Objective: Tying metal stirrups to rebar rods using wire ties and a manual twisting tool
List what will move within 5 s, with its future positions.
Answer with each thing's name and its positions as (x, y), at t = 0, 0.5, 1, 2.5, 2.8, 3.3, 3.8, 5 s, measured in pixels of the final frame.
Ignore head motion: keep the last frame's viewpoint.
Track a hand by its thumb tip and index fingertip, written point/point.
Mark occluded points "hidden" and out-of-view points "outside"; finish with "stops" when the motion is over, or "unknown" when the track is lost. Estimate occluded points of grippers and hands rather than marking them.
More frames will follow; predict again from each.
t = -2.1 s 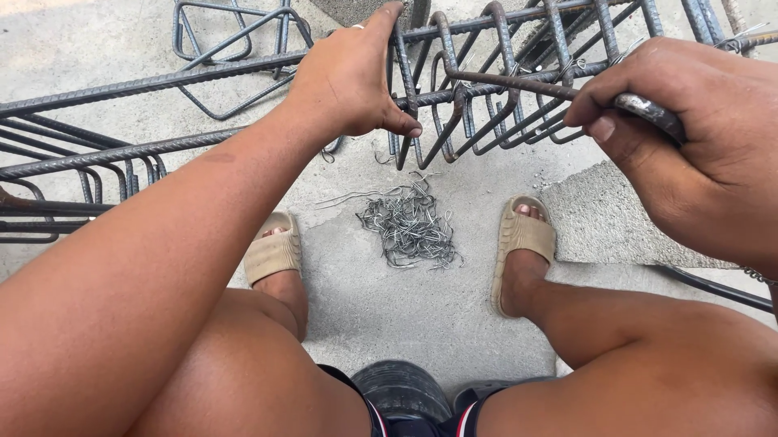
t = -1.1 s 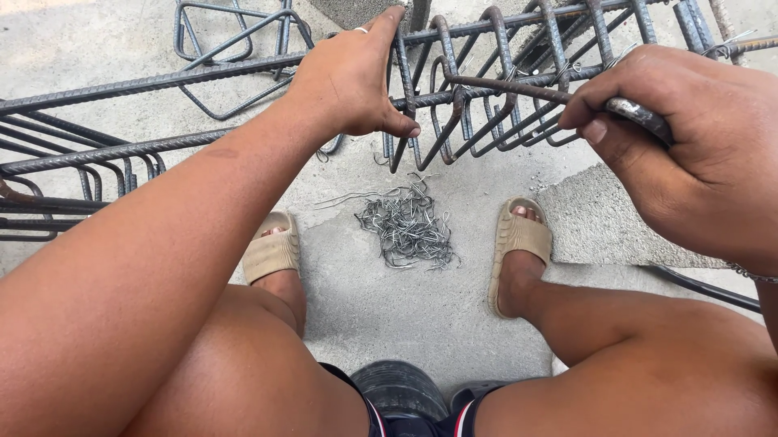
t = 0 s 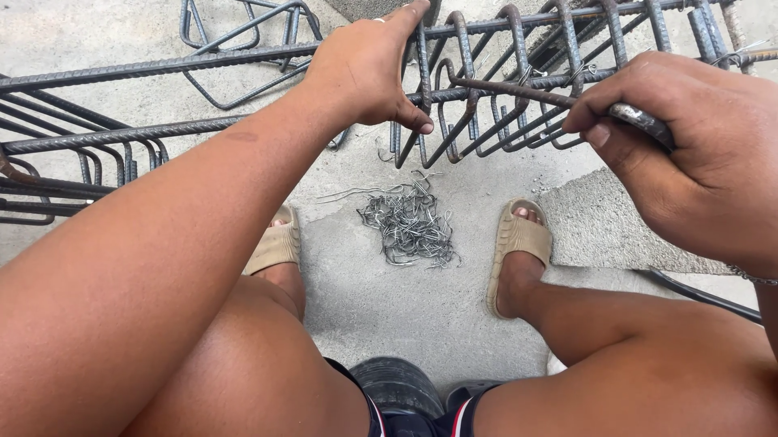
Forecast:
steel wire-twisting hook with loop handle: (562, 101) (566, 99) (565, 101) (610, 52) (620, 54) (630, 59) (577, 80) (563, 79)
left hand: (426, 136)/outside (429, 131)/outside (431, 131)/outside (418, 89)/(408, 88) (377, 138)/(406, 126) (406, 141)/(414, 136) (409, 132)/(413, 138) (426, 158)/(416, 163)
right hand: (596, 128)/(583, 125) (604, 124)/(591, 121) (601, 127)/(591, 125) (658, 90)/(649, 76) (666, 93)/(654, 79) (666, 92)/(660, 76) (622, 113)/(614, 96) (592, 114)/(580, 101)

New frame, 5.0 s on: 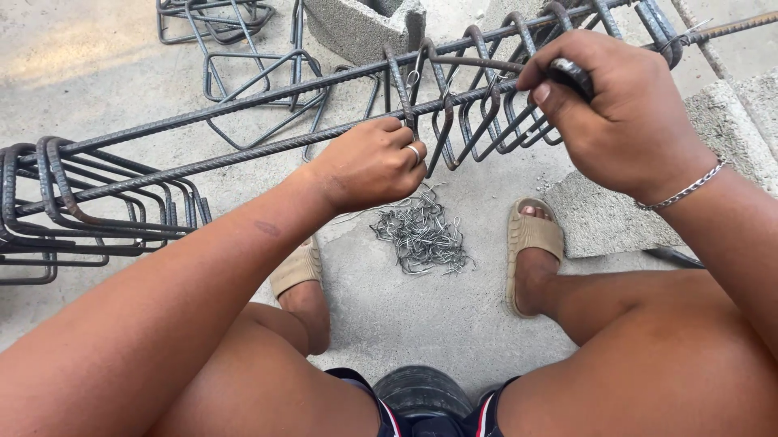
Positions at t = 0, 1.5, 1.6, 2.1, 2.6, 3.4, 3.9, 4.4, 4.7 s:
steel wire-twisting hook with loop handle: (511, 67) (484, 191) (466, 209) (411, 268) (351, 269) (424, 297) (454, 301) (614, 207) (582, 156)
rectangular rebar stirrup: (408, 112) (404, 112) (405, 114) (406, 136) (407, 130) (410, 121) (408, 121) (400, 122) (400, 122)
looped tie wire: (412, 92) (409, 111) (408, 113) (396, 130) (400, 128) (406, 125) stops
left hand: (410, 158)/(401, 165) (380, 102)/(389, 113) (386, 99)/(391, 102) (443, 93)/(441, 91) (433, 83)/(438, 82) (414, 143)/(390, 50) (409, 145)/(400, 60) (575, 216)/(546, 193) (589, 108)/(595, 113)
right hand: (543, 93)/(529, 84) (506, 266)/(496, 252) (504, 284)/(485, 274) (440, 357)/(423, 324) (378, 368)/(376, 354) (467, 352)/(463, 341) (493, 340)/(483, 324) (590, 229)/(582, 195) (607, 199)/(600, 151)

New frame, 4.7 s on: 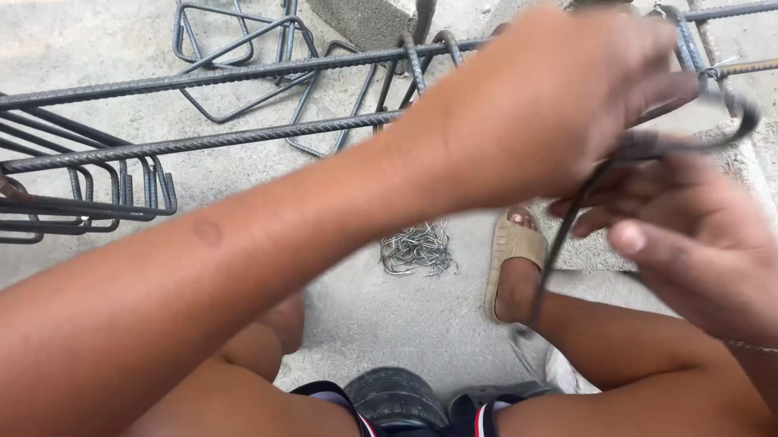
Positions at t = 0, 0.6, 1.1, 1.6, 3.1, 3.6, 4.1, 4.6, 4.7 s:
steel wire-twisting hook with loop handle: (598, 176) (524, 112) (471, 145) (513, 117) (425, 188) (426, 313) (431, 296) (449, 268) (450, 266)
rectangular rebar stirrup: (417, 75) (404, 117) (408, 121) (401, 117) (413, 125) (405, 121) (395, 118) stops
left hand: (632, 131)/(627, 136) (420, 39)/(421, 13) (404, 50)/(395, 64) (412, 44)/(394, 63) (425, 66)/(405, 69) (428, 67)/(418, 13) (422, 46)/(439, 23) (420, 48)/(428, 26) (417, 47)/(425, 27)
right hand: (619, 223)/(617, 173) (546, 214)/(516, 213) (531, 243)/(502, 247) (547, 207)/(518, 220) (520, 281)/(477, 205) (516, 351)/(466, 313) (514, 362)/(470, 294) (520, 372)/(500, 271) (544, 346)/(501, 269)

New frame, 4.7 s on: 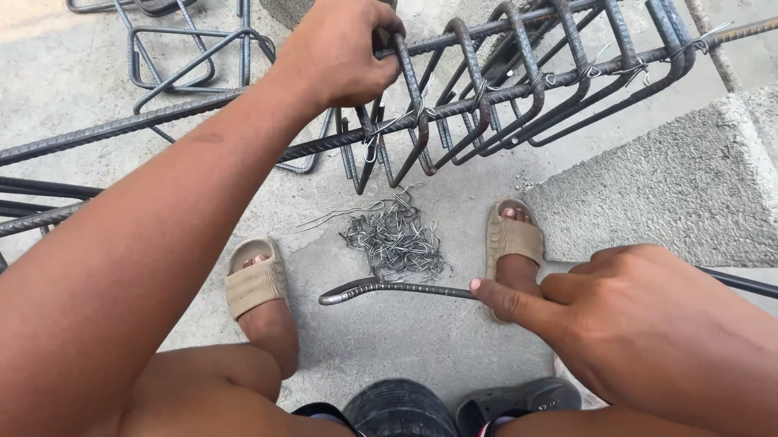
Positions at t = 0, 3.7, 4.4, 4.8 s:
steel wire-twisting hook with loop handle: (438, 290) (520, 248) (528, 252) (520, 252)
rectangular rebar stirrup: hidden (267, 152) (321, 139) (325, 139)
left hand: (384, 55)/(392, 33) (277, 199)/(261, 50) (333, 183)/(311, 41) (335, 182)/(311, 44)
right hand: (543, 372)/(492, 290) (585, 260)/(545, 224) (587, 269)/(550, 230) (574, 269)/(540, 230)

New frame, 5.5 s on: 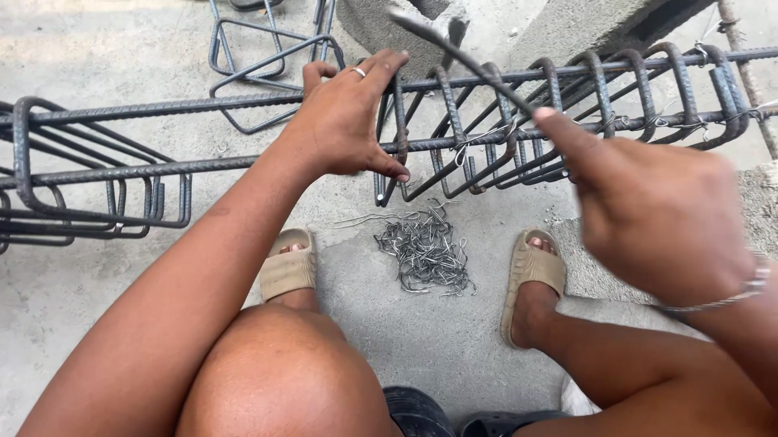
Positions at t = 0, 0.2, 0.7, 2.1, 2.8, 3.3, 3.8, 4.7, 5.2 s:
steel wire-twisting hook with loop handle: (492, 83) (476, 104) (456, 98) (551, 77) (507, 87) (502, 78) (624, 44) outside outside
rectangular rebar stirrup: (402, 144) (405, 144) (402, 145) (424, 135) (401, 143) (399, 145) (426, 126) stops
left hand: (408, 187)/(403, 50) (407, 188)/(402, 53) (403, 192)/(395, 62) (453, 177)/(446, 51) (417, 177)/(392, 58) (415, 175)/(392, 61) (416, 181)/(421, 182) (395, 235)/(389, 218) (379, 241)/(375, 233)
right hand: (581, 146)/(542, 98) (544, 172)/(516, 120) (541, 167)/(504, 116) (604, 131)/(580, 99) (573, 144)/(547, 114) (569, 137)/(549, 101) (648, 82)/(633, 55) outside unknown

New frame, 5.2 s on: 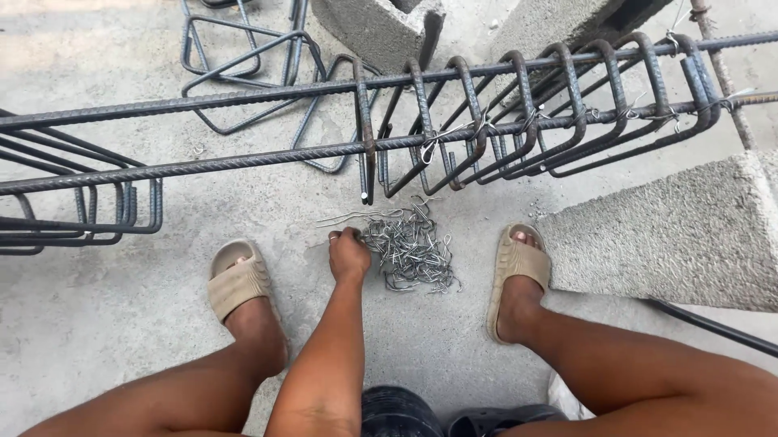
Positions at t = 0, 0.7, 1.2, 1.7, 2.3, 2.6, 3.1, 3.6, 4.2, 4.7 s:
steel wire-twisting hook with loop handle: outside (717, 134) (499, 189) (548, 167) (508, 216) (479, 274) (596, 357) (562, 324) (575, 174) (585, 88)
looped tie wire: hidden (375, 286) (450, 284) (464, 234) (484, 262) (517, 289) (537, 297) (508, 291) (477, 284) (520, 313)
left hand: (361, 243)/(358, 235) (371, 259)/(379, 259) (455, 260)/(462, 226) (464, 276)/(491, 260) (517, 301)/(524, 308) (546, 319)/(563, 333) (573, 344)/(591, 344) (538, 373)/(563, 377) (513, 251)/(526, 269) (486, 322)/(489, 335)

